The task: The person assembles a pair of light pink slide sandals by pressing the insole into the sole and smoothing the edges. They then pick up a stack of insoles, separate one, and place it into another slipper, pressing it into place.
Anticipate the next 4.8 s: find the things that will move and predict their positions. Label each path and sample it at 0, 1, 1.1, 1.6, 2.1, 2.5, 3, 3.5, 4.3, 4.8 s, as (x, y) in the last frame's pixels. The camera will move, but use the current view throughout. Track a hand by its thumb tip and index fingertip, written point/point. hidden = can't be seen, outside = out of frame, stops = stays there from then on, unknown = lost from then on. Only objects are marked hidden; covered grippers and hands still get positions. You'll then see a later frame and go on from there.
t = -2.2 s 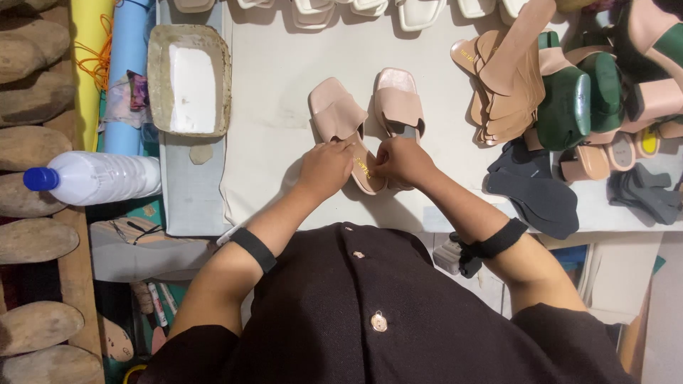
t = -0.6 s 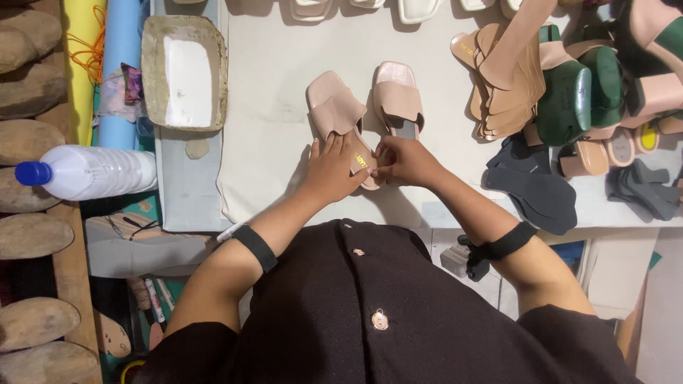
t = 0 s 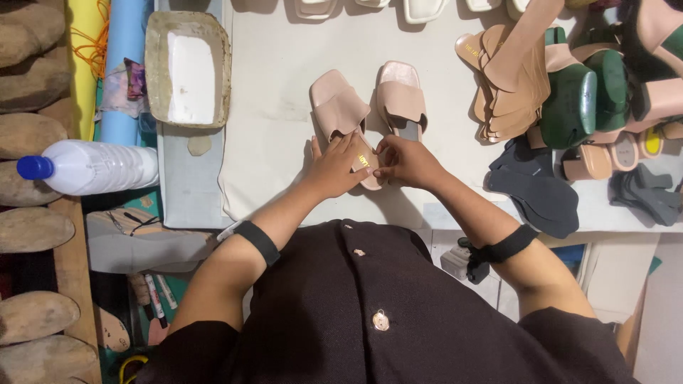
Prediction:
left hand: (369, 172)/(354, 130) (358, 171)/(349, 140) (359, 172)/(350, 141) (359, 174)/(349, 143) (360, 173)/(348, 149) (359, 174)/(347, 147) (359, 172)/(348, 145) (359, 177)/(349, 140) (361, 201)/(345, 140) (348, 169)/(348, 139)
right hand: (377, 176)/(380, 156) (373, 175)/(356, 138) (375, 172)/(356, 136) (361, 140)/(370, 141) (353, 128)/(363, 129) (355, 129)/(364, 128) (355, 125)/(366, 124) (358, 149)/(361, 136) (368, 201)/(361, 163) (375, 197)/(363, 190)

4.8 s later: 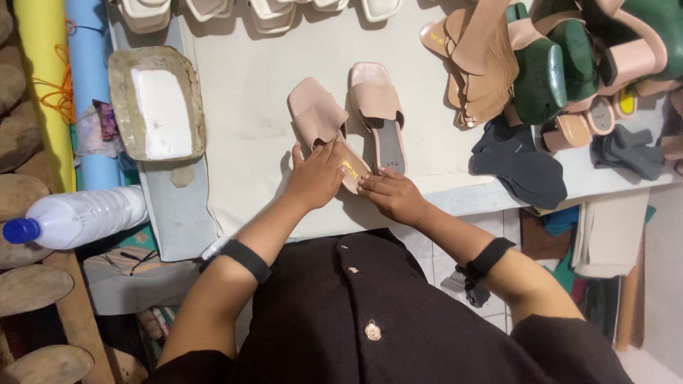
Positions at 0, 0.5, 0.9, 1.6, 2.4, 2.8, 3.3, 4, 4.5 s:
tan insole with gold logo: (344, 158) (339, 136) (339, 136) (339, 143) (339, 151) (345, 156) (343, 157) (341, 158) (339, 150)
left hand: (341, 171)/(337, 141) (337, 171)/(338, 142) (336, 171)/(336, 139) (341, 168)/(338, 139) (333, 166)/(327, 146) (329, 167)/(328, 154) (331, 166)/(329, 151) (331, 170)/(327, 157) (330, 172)/(326, 157)
right hand: (372, 194)/(359, 190) (347, 183)/(349, 145) (341, 190)/(344, 145) (346, 183)/(343, 146) (339, 170)/(340, 139) (357, 165)/(345, 143) (344, 169)/(340, 152) (356, 181)/(354, 167) (344, 176)/(337, 155)

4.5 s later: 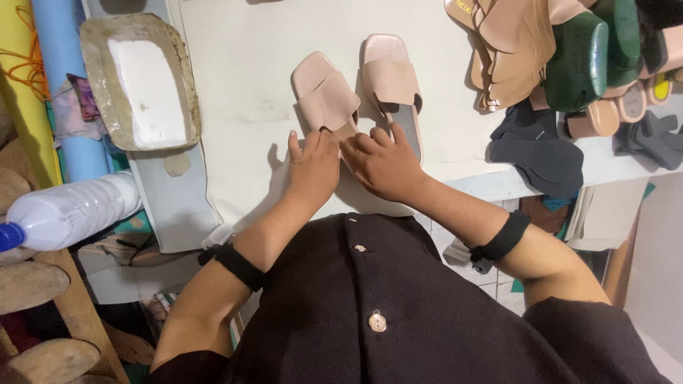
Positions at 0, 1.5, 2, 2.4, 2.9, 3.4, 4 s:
tan insole with gold logo: (345, 133) hidden hidden (343, 132) (332, 126) (343, 120) (342, 121)
left hand: (333, 156)/(329, 139) (353, 146)/(351, 123) (348, 136)/(342, 132) (332, 120)/(315, 103) (323, 108)/(316, 120) (326, 110)/(322, 118) (326, 106)/(325, 105)
right hand: (351, 164)/(344, 140) (369, 163)/(361, 138) (363, 171)/(359, 150) (350, 155)/(346, 131) (339, 134)/(345, 106) (327, 169)/(328, 126) (335, 183)/(337, 136)

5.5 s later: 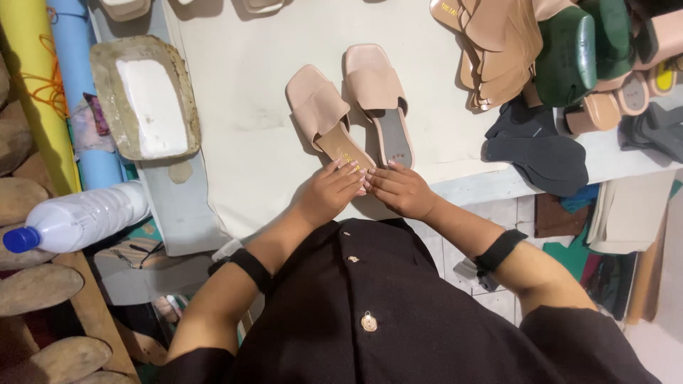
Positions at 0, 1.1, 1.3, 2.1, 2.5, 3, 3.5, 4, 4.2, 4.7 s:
light pink slide sandal: (329, 126) (326, 120) (328, 114) (334, 103) (335, 98) (283, 143) (193, 188) (197, 190) (195, 193) (189, 190)
tan insole with gold logo: (340, 148) (338, 140) (341, 138) (348, 128) (344, 122) (278, 178) (185, 228) (196, 225) (191, 226) (185, 220)
left hand: (362, 191)/(362, 180) (366, 186)/(365, 168) (363, 180)/(366, 179) (334, 122)/(298, 82) (309, 104)/(298, 70) (250, 154)/(249, 108) (156, 195)/(159, 165) (158, 208)/(153, 172) (156, 218)/(146, 178) (144, 202)/(136, 169)
right hand: (376, 190)/(367, 184) (370, 172)/(368, 158) (371, 171)/(374, 160) (379, 108)/(404, 33) (356, 136)/(359, 87) (325, 147)/(314, 103) (316, 147)/(304, 116) (250, 205)/(196, 201) (237, 199)/(184, 202) (271, 172)/(235, 153)

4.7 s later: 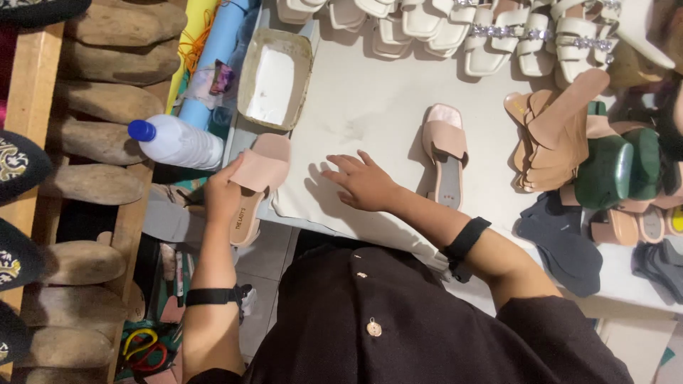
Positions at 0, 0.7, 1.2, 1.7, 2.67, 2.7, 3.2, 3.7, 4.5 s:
light pink slide sandal: (255, 188) (277, 176) (282, 168) (270, 168) stops
plain pinkish-tan insole: (567, 106) (567, 106) (567, 106) (567, 106) (567, 106) (567, 106) (567, 149) (568, 173) (486, 184)
tan insole with gold logo: (245, 209) (241, 191) (238, 177) (254, 173) stops
left hand: (232, 181)/(242, 154) (279, 171)/(294, 162) (279, 168)/(291, 145) (377, 174)/(386, 153) (478, 228)/(492, 201) (478, 228)/(492, 201) (478, 230)/(488, 205) (477, 212)/(477, 187) (464, 217)/(457, 217)
right hand: (342, 197)/(324, 172) (330, 185)/(318, 162) (350, 187)/(340, 166) (443, 184)/(448, 159) (565, 178)/(565, 167) (567, 174)/(568, 158) (573, 145)/(563, 145) (593, 166)/(591, 158) (523, 168)/(524, 166)

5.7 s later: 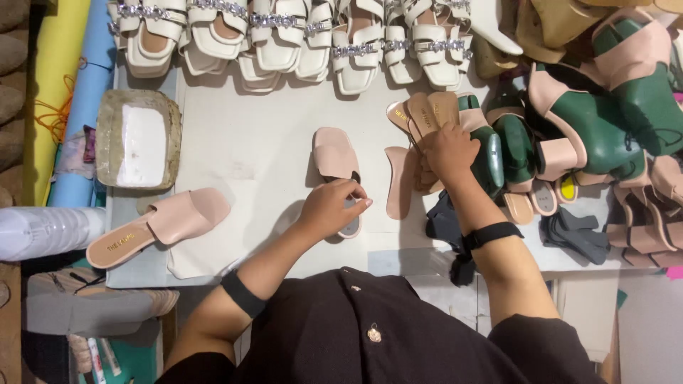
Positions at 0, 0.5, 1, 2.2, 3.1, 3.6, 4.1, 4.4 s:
tan insole with gold logo and pale backing: (401, 117) (401, 117) (406, 121) (394, 151) (409, 133) (411, 131) (392, 138) (398, 135)
stack of tan insoles: (432, 133) (437, 129) (447, 131) (438, 131) (452, 130) (445, 130) stops
left hand: (369, 202)/(361, 199) (391, 186)/(388, 169) (409, 153)/(413, 148) (398, 159)/(396, 153) (446, 151)/(438, 138) (416, 166)/(419, 165) (404, 151)/(394, 128) (402, 148)/(410, 143)
right hand: (428, 151)/(447, 135) (449, 139)/(454, 119) (442, 153)/(447, 138) (435, 138)/(443, 130) (449, 159)/(447, 142) (434, 142)/(460, 124) (415, 161)/(418, 150) (433, 148)/(435, 142)

